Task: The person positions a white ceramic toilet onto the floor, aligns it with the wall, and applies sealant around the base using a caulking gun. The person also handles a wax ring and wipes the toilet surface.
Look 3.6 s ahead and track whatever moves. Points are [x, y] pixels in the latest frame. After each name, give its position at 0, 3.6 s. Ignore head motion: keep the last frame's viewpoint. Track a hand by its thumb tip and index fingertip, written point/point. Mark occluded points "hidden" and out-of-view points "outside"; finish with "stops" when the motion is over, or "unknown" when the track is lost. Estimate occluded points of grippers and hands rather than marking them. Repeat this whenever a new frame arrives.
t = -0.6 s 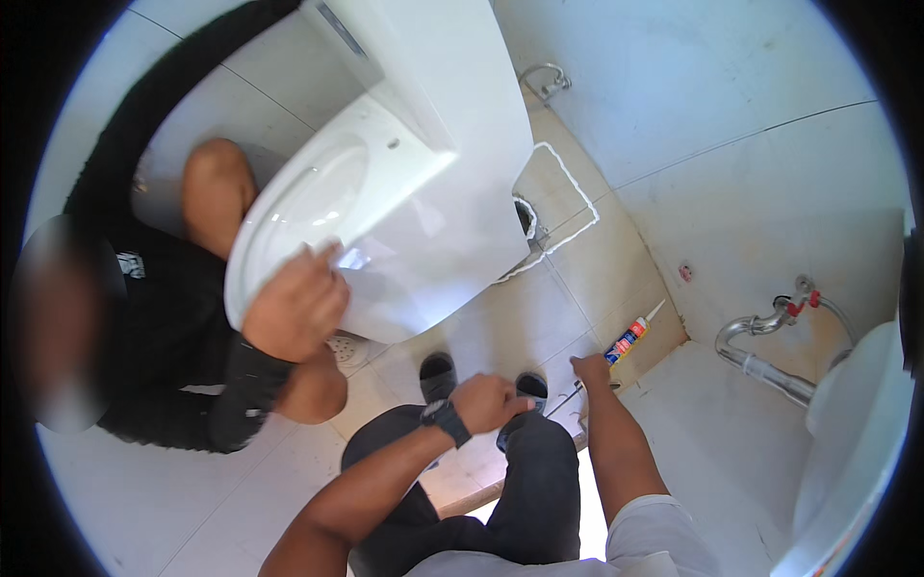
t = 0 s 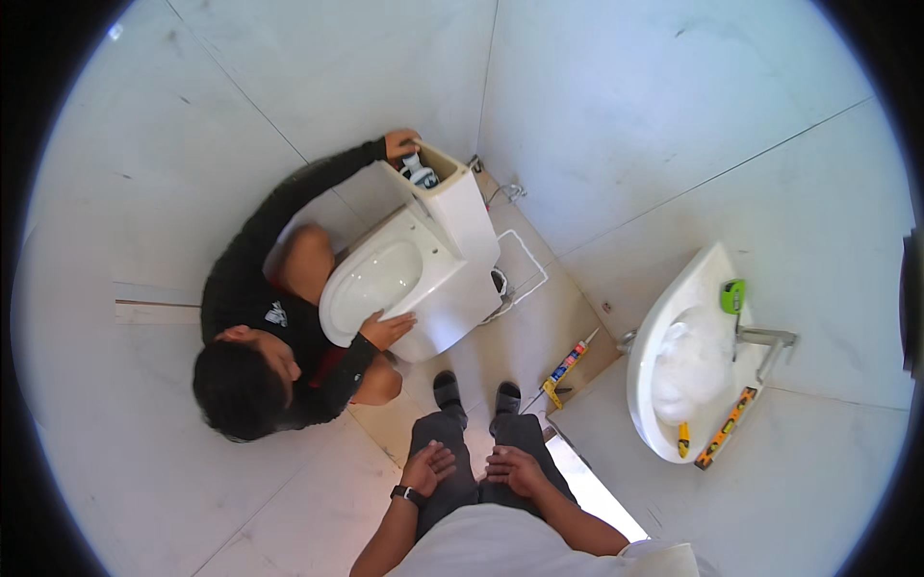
white ceramic toilet: [426, 264] [401, 276]
right hand: [504, 448]/[493, 449] [427, 226]/[428, 226]

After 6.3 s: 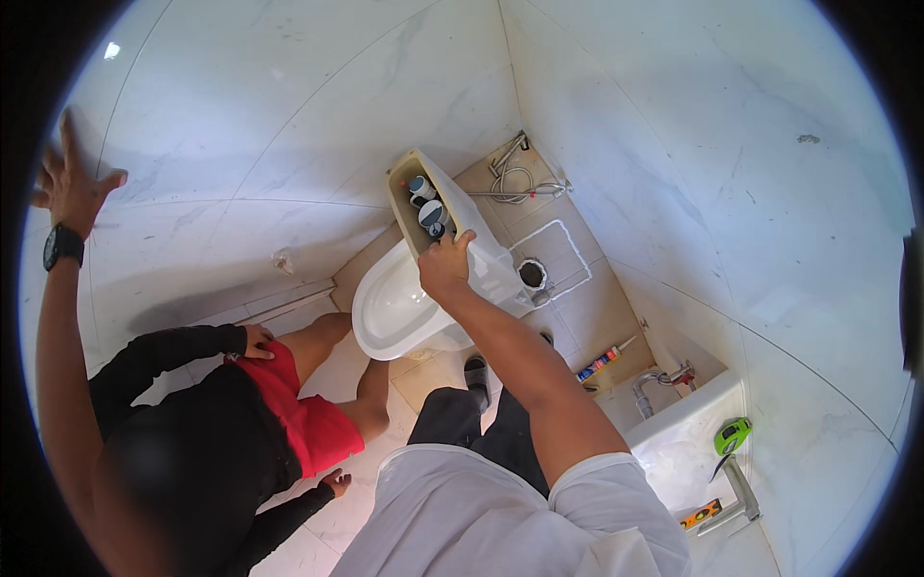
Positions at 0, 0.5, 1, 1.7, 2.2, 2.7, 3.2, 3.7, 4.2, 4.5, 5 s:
white ceramic toilet: [437, 274] [433, 271] [428, 273] [425, 268] [425, 274] [464, 287] [450, 256] [455, 250] [441, 256] [442, 256] [434, 266]
right hand: [432, 264]/[435, 260] [432, 260]/[435, 257] [436, 262]/[438, 260] [436, 268]/[439, 266] [439, 263]/[443, 259] [422, 255]/[427, 254] [417, 276]/[425, 273] [423, 287]/[433, 280] [438, 292]/[498, 287] [413, 331]/[455, 346] [418, 344]/[443, 355]

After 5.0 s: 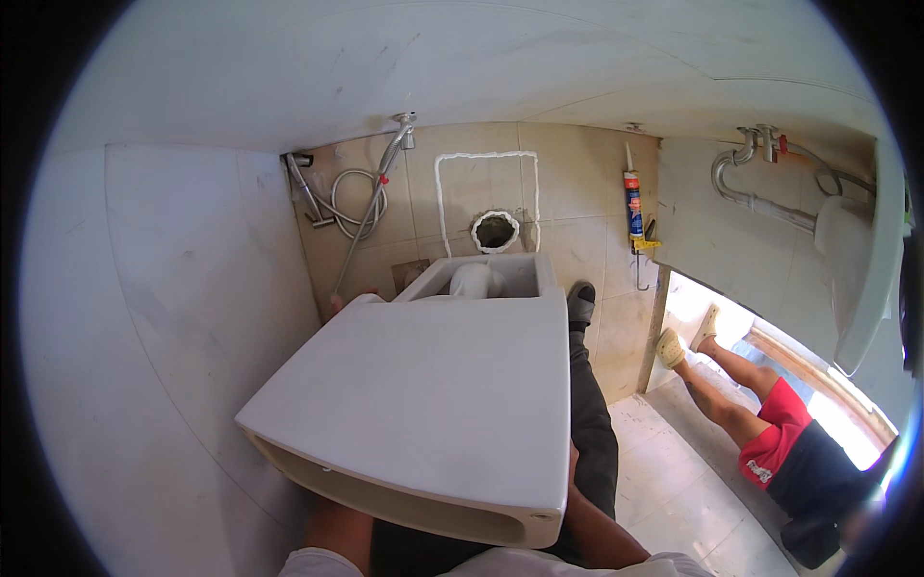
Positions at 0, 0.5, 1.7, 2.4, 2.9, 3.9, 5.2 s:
white ceramic toilet: [440, 389] [444, 388] [456, 376] [517, 333] [539, 288] [582, 238] [550, 219]
left hand: [340, 298]/[373, 295] [349, 286]/[381, 296] [369, 296]/[390, 303] [378, 278]/[393, 280] [389, 204]/[404, 210] [426, 150]/[438, 157] [439, 137]/[464, 136]
right hand: [533, 441]/[560, 412] [532, 455]/[566, 417] [544, 450]/[534, 443] [596, 407]/[588, 400] [612, 383]/[605, 377] [628, 335]/[628, 332] [644, 321]/[646, 317]

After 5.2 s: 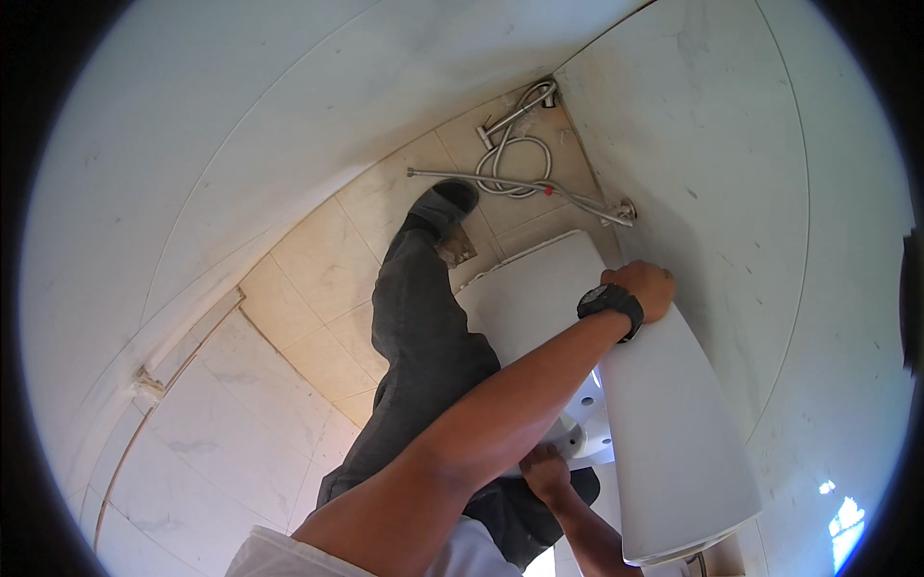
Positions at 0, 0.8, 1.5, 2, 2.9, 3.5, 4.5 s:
white ceramic toilet: [595, 368] [596, 365] [602, 358] [604, 357] [611, 354] [615, 353] [619, 349]
right hand: [527, 464]/[529, 463] [525, 461]/[527, 460] [530, 454]/[531, 452] [527, 453]/[529, 451] [530, 450]/[531, 448] [534, 447]/[532, 440] [535, 444]/[531, 433]

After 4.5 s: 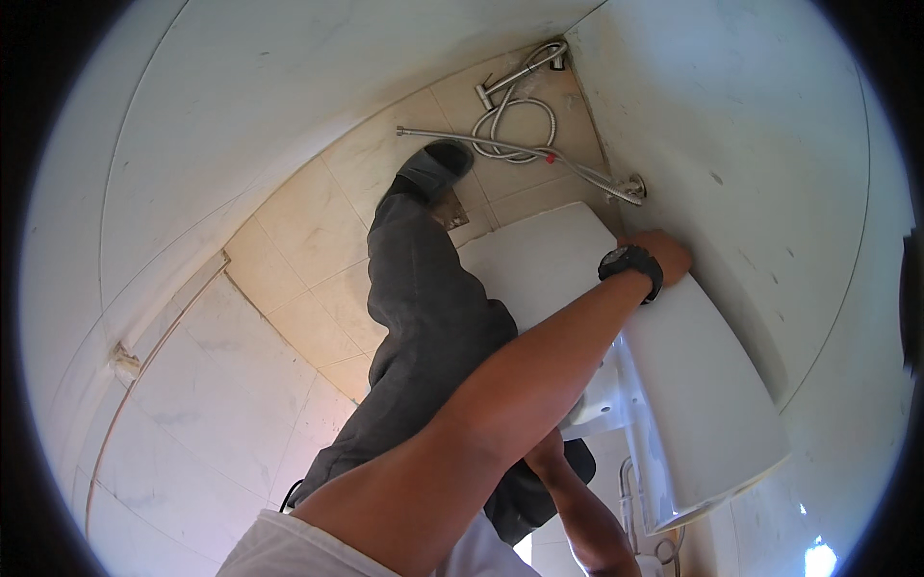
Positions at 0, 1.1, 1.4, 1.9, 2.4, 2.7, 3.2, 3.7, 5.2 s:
white ceramic toilet: [615, 336] [614, 334] [613, 331] [583, 335] [578, 346] [576, 350] [570, 330] [577, 382] [556, 345]
left hand: [674, 256]/[664, 262] [679, 258]/[667, 258] [682, 253]/[670, 253] [509, 205]/[525, 201] [418, 381]/[403, 358] [408, 385]/[402, 365] [419, 339]/[404, 303] [823, 311]/[816, 229] [823, 238]/[841, 199]
right hand: [519, 427]/[516, 415] [519, 427]/[518, 422] [518, 427]/[519, 424] [519, 417]/[518, 411] [526, 438]/[554, 430] [521, 421]/[536, 417] [498, 406]/[519, 407] [479, 397]/[494, 390] [451, 386]/[465, 383]

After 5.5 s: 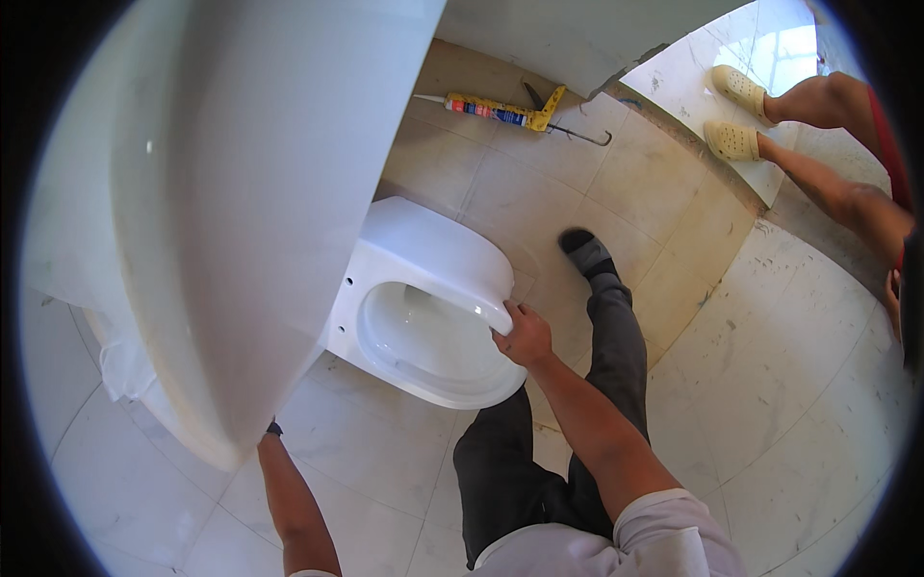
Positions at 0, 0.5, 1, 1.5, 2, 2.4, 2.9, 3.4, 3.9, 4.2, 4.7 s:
white ceramic toilet: [397, 296] [395, 298] [379, 301] [370, 303] [386, 264] [383, 274] [384, 275] [391, 263] [394, 276] [391, 286] [400, 271]
left hand: [249, 378]/[238, 369] [250, 379]/[239, 370] [246, 377]/[236, 370] [277, 388]/[279, 372] [394, 343]/[416, 340] [397, 338]/[416, 346] [400, 338]/[417, 346] [399, 338]/[418, 346] [392, 347]/[410, 352] [440, 377]/[449, 372] [456, 370]/[465, 370]
right hand: [498, 333]/[507, 301] [495, 329]/[507, 301] [491, 331]/[506, 302] [490, 276]/[509, 260] [398, 188]/[433, 176] [376, 200]/[426, 189] [376, 205]/[428, 195] [410, 187]/[443, 161] [413, 182]/[437, 182] [469, 281]/[484, 245] [486, 280]/[504, 257]

